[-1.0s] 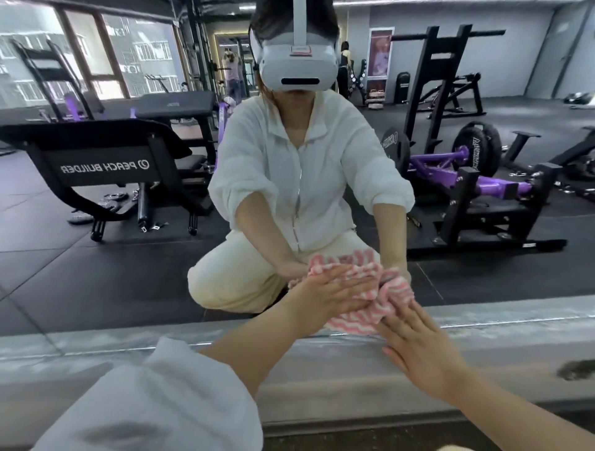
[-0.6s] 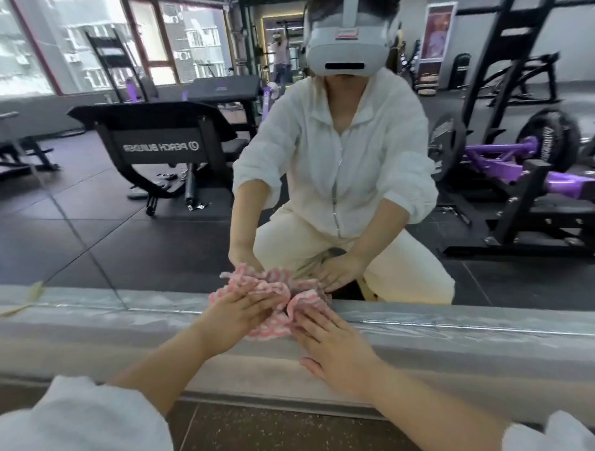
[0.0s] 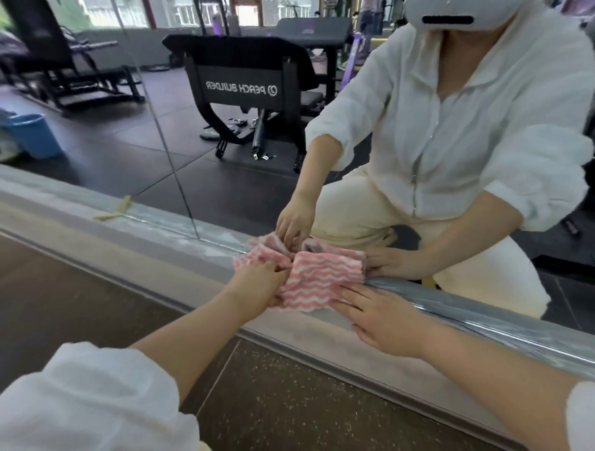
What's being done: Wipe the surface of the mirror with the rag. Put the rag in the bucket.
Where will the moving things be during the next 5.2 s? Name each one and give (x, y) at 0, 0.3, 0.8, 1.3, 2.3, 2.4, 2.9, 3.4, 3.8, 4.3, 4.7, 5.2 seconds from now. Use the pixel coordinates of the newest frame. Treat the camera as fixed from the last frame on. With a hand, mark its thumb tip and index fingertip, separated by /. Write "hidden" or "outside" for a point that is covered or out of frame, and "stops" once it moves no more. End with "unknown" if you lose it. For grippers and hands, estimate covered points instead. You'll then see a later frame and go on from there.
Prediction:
pink and white wavy-striped rag: (299, 277) (300, 280) (304, 288) (303, 285) hidden hidden hidden hidden hidden outside outside outside
left hand: (285, 290)/(292, 264) (279, 282)/(284, 278) (275, 309)/(280, 302) (290, 292)/(286, 297) unknown
right hand: (356, 340)/(333, 304) (355, 339)/(325, 304) (380, 345)/(339, 313) (372, 342)/(327, 310) unknown

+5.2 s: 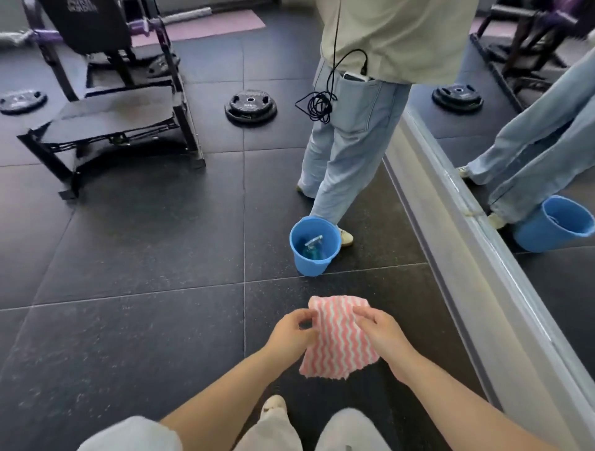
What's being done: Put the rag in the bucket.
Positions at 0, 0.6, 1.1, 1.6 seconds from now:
pink and white wavy-striped rag: (337, 336) (313, 253) (318, 253) (324, 249)
left hand: (316, 328)/(314, 307) (302, 254)/(300, 251) (312, 255)/(312, 256) (323, 259)/(324, 257)
right hand: (360, 314)/(355, 303) (323, 248)/(321, 247) (325, 254)/(325, 254) (329, 249)/(330, 252)

